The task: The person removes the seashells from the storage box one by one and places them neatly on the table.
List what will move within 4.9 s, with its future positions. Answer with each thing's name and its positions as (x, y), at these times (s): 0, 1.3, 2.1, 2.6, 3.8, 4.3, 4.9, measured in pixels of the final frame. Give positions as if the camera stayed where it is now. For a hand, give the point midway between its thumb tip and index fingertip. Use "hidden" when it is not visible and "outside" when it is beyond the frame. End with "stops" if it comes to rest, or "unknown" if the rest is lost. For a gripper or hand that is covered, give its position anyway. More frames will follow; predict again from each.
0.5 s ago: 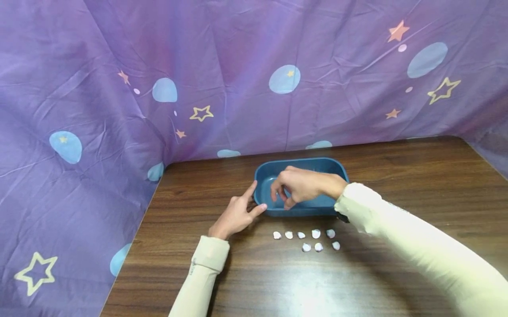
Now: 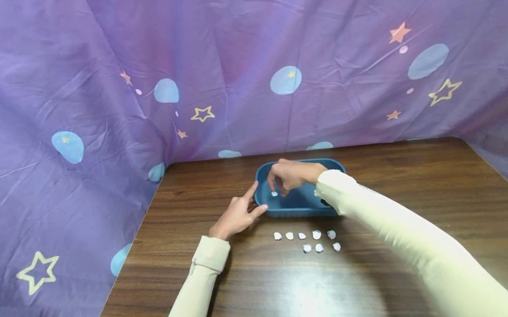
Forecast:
small white seashell: (275, 194) hidden (280, 189) (279, 187) (284, 197) (284, 211) (288, 228)
right hand: (286, 194) (283, 193) (285, 187) (285, 185) (289, 195) (290, 208) (293, 224)

